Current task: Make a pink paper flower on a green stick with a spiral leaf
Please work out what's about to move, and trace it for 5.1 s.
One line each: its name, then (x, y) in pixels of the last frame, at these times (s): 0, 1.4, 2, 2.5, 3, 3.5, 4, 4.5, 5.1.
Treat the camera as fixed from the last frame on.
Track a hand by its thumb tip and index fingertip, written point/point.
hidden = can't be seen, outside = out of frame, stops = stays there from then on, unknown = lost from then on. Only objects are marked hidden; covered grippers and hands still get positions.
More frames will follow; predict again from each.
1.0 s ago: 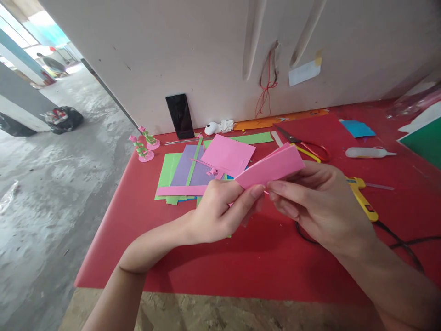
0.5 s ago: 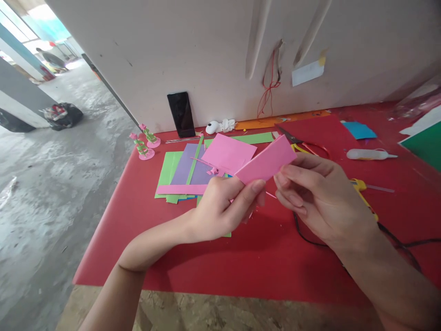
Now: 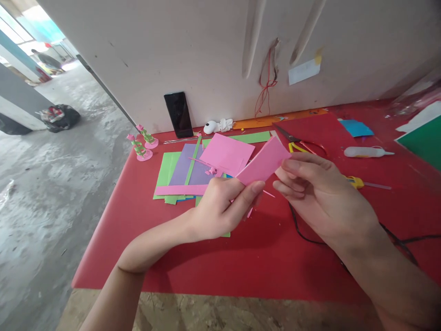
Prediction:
folded pink paper piece: (263, 165) (244, 161) (231, 147) (216, 137) (229, 149) (227, 149) (249, 173) (264, 178) (228, 152)
scissors with yellow and red handles: (290, 138) (293, 139) (303, 142) (263, 184) (262, 188) (263, 179) (293, 156) (328, 152) (263, 188)
left hand: (263, 182)/(246, 219) (258, 166)/(239, 191) (244, 151)/(230, 181) (234, 135)/(226, 157) (250, 148)/(242, 178) (249, 147)/(237, 164) (265, 184)/(247, 188) (281, 194)/(261, 210) (248, 156)/(240, 185)
right hand: (271, 167)/(286, 171) (291, 138)/(292, 134) (274, 160)/(270, 164) (251, 190)/(243, 189) (252, 193)/(253, 203) (251, 187)/(251, 195) (261, 178)/(267, 190) (271, 177)/(288, 167) (248, 201)/(241, 198)

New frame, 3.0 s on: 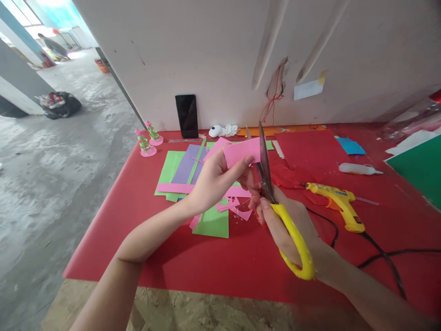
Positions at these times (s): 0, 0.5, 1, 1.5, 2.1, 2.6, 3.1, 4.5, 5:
folded pink paper piece: (242, 152) (241, 152) (256, 176) (270, 182) (241, 155) (247, 161) (247, 165) (238, 154) (245, 159)
scissors with yellow and red handles: (268, 191) (269, 183) (300, 164) (333, 163) (269, 191) (267, 196) (269, 198) (269, 186) (266, 196)
left hand: (263, 153)/(250, 180) (262, 152)/(248, 166) (272, 188)/(254, 190) (285, 198)/(264, 212) (260, 160)/(248, 186) (262, 164)/(254, 185) (264, 169)/(256, 195) (256, 159)/(229, 188) (268, 162)/(252, 191)
right hand: (257, 196)/(256, 205) (257, 190)/(255, 198) (268, 182)/(271, 193) (277, 181)/(293, 174) (252, 203)/(245, 200) (252, 201)/(246, 200) (253, 200)/(252, 207) (254, 199)/(248, 201) (250, 204)/(244, 200)

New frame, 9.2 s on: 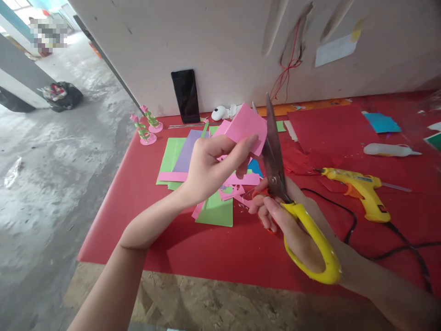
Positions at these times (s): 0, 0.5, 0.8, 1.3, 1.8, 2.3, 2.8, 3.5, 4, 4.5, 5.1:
folded pink paper piece: (247, 129) (249, 131) (252, 136) (252, 140) (252, 140) (249, 136) (241, 133) (240, 125) (252, 138) (254, 141) (253, 135)
scissors with yellow and red handles: (276, 182) (278, 182) (279, 182) (280, 182) (281, 183) (281, 182) (278, 182) (275, 177) (276, 181) (281, 182) (288, 175)
left hand: (267, 134)/(241, 178) (270, 139)/(247, 180) (278, 148)/(249, 184) (279, 149)/(250, 185) (272, 145)/(251, 187) (280, 144)/(243, 183) (260, 141)/(227, 176) (257, 125)/(247, 160) (281, 142)/(249, 186) (287, 145)/(251, 186) (265, 138)/(236, 177)

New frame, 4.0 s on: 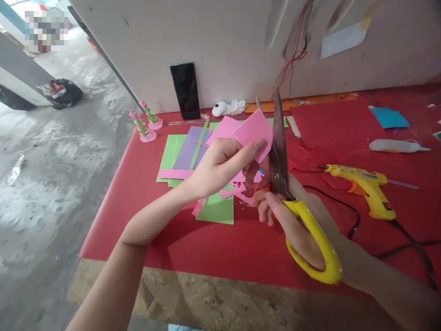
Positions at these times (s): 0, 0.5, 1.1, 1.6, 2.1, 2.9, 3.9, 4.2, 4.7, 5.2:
folded pink paper piece: (254, 133) (256, 136) (255, 130) (285, 171) (281, 182) (254, 136) (255, 140) (252, 136) stops
scissors with yellow and red handles: (278, 178) (283, 179) (291, 172) (311, 146) (313, 151) (314, 158) (284, 183) stops
left hand: (285, 137)/(251, 183) (292, 140)/(253, 183) (268, 133)/(237, 174) (249, 155)/(286, 146) (269, 188)/(263, 201) (273, 144)/(265, 178) (272, 146)/(264, 180) (269, 142)/(263, 180) (272, 139)/(255, 182) (277, 138)/(273, 174)
right hand: (260, 188)/(258, 188) (266, 189)/(265, 197) (271, 182)/(271, 191) (295, 161)/(311, 218) (285, 173)/(297, 196) (279, 188)/(269, 183) (267, 189)/(259, 191) (264, 190)/(260, 192) (266, 193)/(261, 191) (267, 193)/(262, 201)

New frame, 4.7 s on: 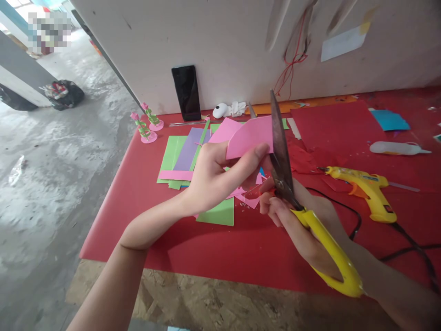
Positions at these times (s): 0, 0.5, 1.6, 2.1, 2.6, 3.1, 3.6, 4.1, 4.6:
folded pink paper piece: (252, 137) (253, 137) (247, 126) (243, 111) (256, 128) (261, 136) (261, 135) (282, 165) (265, 167)
scissors with yellow and red handles: (283, 186) (284, 184) (289, 185) (290, 183) (282, 183) (287, 181) (289, 182) (338, 155) (343, 156)
left hand: (273, 141)/(256, 184) (277, 141)/(273, 176) (266, 127)/(244, 174) (243, 113)/(230, 158) (264, 130)/(235, 169) (279, 138)/(237, 173) (271, 138)/(238, 172) (301, 183)/(266, 197) (288, 172)/(276, 194)
right hand: (266, 194)/(261, 193) (268, 195)/(262, 202) (270, 193)/(270, 203) (270, 193)/(275, 204) (260, 192)/(253, 194) (273, 192)/(263, 199) (272, 191)/(268, 202) (290, 169)/(291, 180) (293, 183)/(297, 201)

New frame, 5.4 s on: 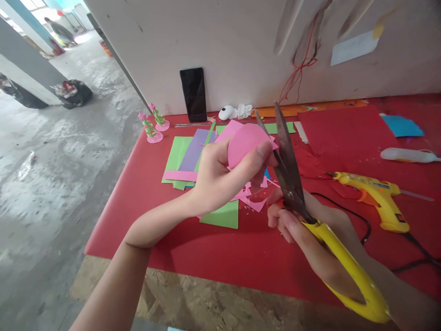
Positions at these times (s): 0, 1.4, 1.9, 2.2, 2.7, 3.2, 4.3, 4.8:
folded pink paper piece: (250, 144) (251, 146) (255, 144) (254, 144) (248, 140) (248, 141) (251, 141) (254, 134)
left hand: (272, 138)/(269, 170) (274, 146)/(254, 179) (278, 146)/(256, 185) (276, 144)/(259, 182) (269, 143)/(248, 179) (279, 143)/(244, 179) (284, 143)/(247, 180) (273, 134)/(255, 179)

